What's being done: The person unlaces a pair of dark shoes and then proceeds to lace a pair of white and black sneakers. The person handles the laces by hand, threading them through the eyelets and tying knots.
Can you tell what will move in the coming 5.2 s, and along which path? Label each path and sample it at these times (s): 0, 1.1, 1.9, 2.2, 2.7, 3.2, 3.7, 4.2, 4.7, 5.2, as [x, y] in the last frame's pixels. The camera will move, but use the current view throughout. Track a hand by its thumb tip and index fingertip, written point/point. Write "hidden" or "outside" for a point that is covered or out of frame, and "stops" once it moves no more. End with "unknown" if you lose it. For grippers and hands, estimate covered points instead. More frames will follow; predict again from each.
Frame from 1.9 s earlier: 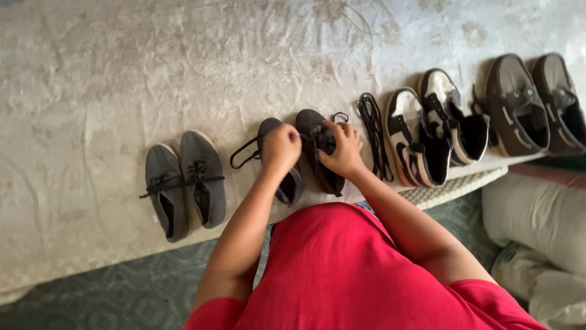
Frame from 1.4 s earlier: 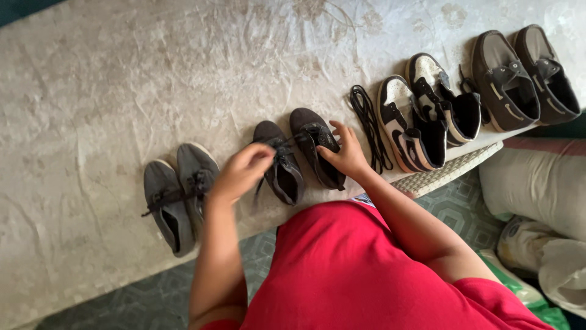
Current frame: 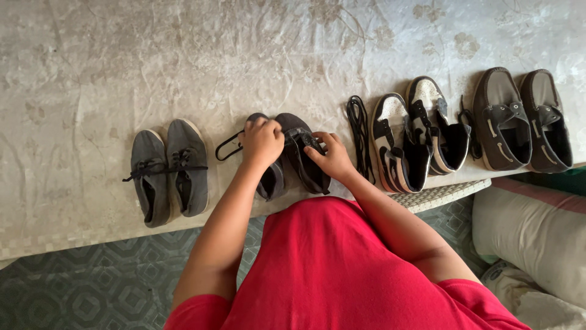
black shoelace: [279, 137] [225, 102] [295, 134] [298, 136] [299, 134] [300, 134] [303, 132] [303, 132] [306, 131] [353, 114]
left hand: [279, 134]/[279, 130] [129, 72]/[150, 59] [299, 135]/[301, 130] [304, 142]/[302, 140] [301, 134]/[299, 136] [303, 134]/[301, 136] [304, 137]/[303, 136] [302, 138]/[301, 135] [306, 144]/[301, 132] [299, 144]/[286, 118]
right hand: [306, 149]/[314, 133] [317, 137]/[320, 138] [318, 137]/[319, 137] [319, 138]/[319, 138] [320, 137]/[319, 138] [319, 137]/[319, 138] [313, 136]/[314, 133] [311, 136]/[313, 133] [317, 128]/[317, 127] [495, 49]/[481, 66]

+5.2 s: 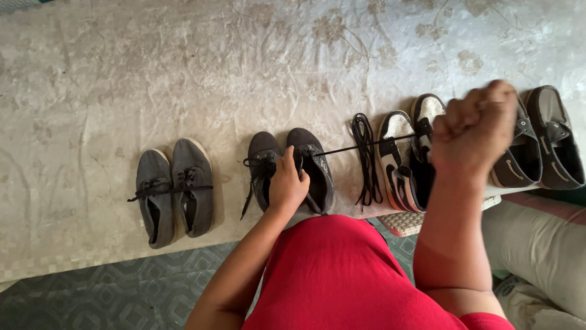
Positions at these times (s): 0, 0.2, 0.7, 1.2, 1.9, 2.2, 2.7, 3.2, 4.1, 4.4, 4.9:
black shoelace: [357, 148] [356, 151] [379, 154] [318, 157] [316, 158] [315, 159] [314, 163] [321, 156] [339, 151] [346, 147] [335, 166]
left hand: [303, 171]/[291, 146] [304, 172]/[294, 153] [301, 173]/[294, 155] [301, 174]/[296, 152] [305, 163]/[304, 159] [300, 168]/[300, 161] [301, 158]/[298, 158] [300, 157]/[297, 150] [323, 169]/[318, 142] [320, 165]/[318, 145] [307, 164]/[301, 151]
right hand: [497, 90]/[484, 105] [440, 97]/[442, 102] [516, 126]/[518, 109] [321, 163]/[318, 152] [317, 161]/[318, 158] [315, 165]/[314, 157] [311, 177]/[313, 162] [332, 149]/[329, 143] [387, 138]/[379, 136] [399, 130]/[396, 120] [368, 113]/[358, 116]

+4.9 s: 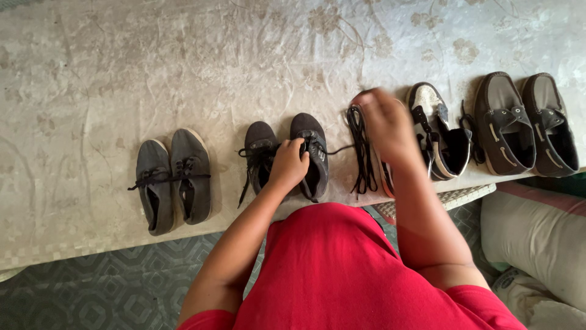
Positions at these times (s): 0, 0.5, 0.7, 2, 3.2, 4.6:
black shoelace: [333, 151] [305, 143] [305, 143] [287, 140] [295, 133] [273, 153]
left hand: [306, 152]/[301, 138] [294, 149]/[295, 145] [292, 149]/[295, 145] [211, 125]/[216, 123] [286, 135]/[285, 130] [229, 76]/[238, 81]
right hand: [366, 96]/[356, 100] [306, 147]/[307, 144] [305, 150]/[307, 144] [317, 160]/[326, 126] [315, 152]/[318, 134] [317, 158]/[320, 146]

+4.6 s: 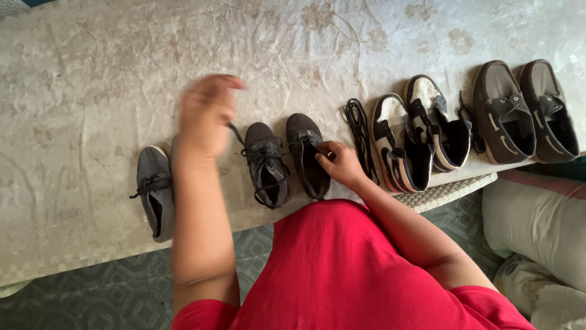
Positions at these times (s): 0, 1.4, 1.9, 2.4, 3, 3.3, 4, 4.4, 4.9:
black shoelace: [273, 156] [315, 143] [328, 137] [318, 143] [311, 143] [308, 146] [306, 147] [291, 141] [293, 151]
left hand: [223, 82]/[233, 86] [314, 153]/[312, 144] [305, 155]/[289, 137] [305, 156]/[292, 149] [302, 154]/[300, 152] [301, 153]/[299, 150] [301, 152]/[301, 148] [263, 125]/[263, 125] [274, 171]/[281, 172]
right hand: [318, 156]/[320, 144] [329, 142]/[327, 140] [372, 106]/[370, 105] [329, 142]/[325, 138] [318, 142]/[319, 136] [312, 152]/[313, 147] [309, 153]/[311, 150] [318, 158]/[322, 130] [319, 157]/[323, 134]

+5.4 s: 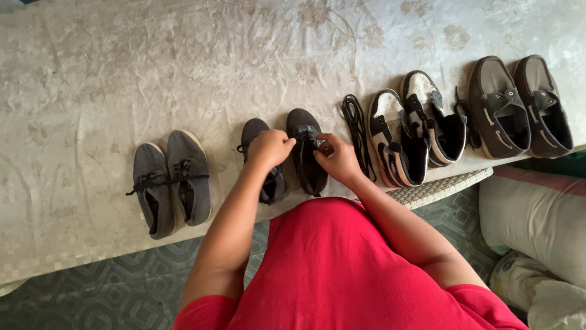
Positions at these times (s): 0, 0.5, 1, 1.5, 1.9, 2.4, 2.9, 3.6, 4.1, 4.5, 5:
black shoelace: [300, 138] [265, 135] [292, 148] [304, 136] [310, 140] [313, 142] [314, 142] [316, 142] [324, 145] [347, 136] [316, 141]
left hand: [293, 141]/[285, 147] [188, 119]/[202, 135] [241, 93]/[248, 89] [300, 135]/[301, 132] [313, 151]/[311, 151] [316, 150]/[315, 150] [316, 148]/[314, 149] [317, 150]/[315, 146] [317, 154]/[315, 149] [309, 152]/[297, 143] [303, 154]/[300, 152]
right hand: [316, 154]/[318, 137] [316, 154]/[317, 138] [307, 151]/[305, 143] [319, 159]/[318, 138] [322, 155]/[323, 141] [322, 155]/[325, 142] [322, 157]/[324, 142] [326, 147]/[325, 142] [350, 131]/[347, 129] [448, 59]/[446, 68] [325, 137]/[323, 131]

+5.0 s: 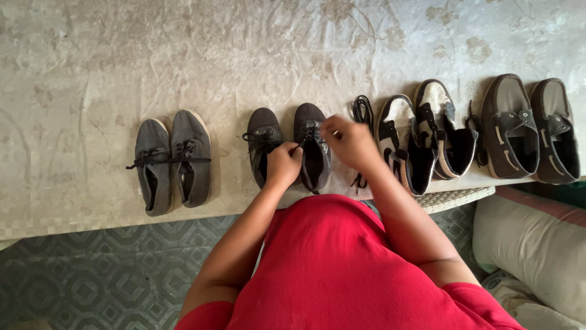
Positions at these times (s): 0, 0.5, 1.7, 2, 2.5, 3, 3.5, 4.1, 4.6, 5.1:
black shoelace: [315, 137] [306, 141] [306, 143] [310, 139] [306, 142] [308, 141] [311, 141] [286, 131] [319, 137] [319, 138]
left hand: [300, 148]/[297, 146] [298, 150]/[298, 147] [294, 153]/[300, 151] [306, 142]/[302, 144] [300, 136]/[303, 144] [306, 155]/[300, 142] [306, 145]/[302, 149] [215, 95]/[228, 105] [313, 142]/[321, 129] [321, 147]/[318, 145]
right hand: [325, 133]/[323, 127] [308, 148]/[308, 145] [320, 151]/[324, 132] [323, 151]/[326, 134] [322, 152]/[325, 136] [321, 151]/[324, 136] [322, 152]/[324, 137] [323, 153]/[325, 136] [328, 152]/[328, 136] [329, 151]/[330, 137]

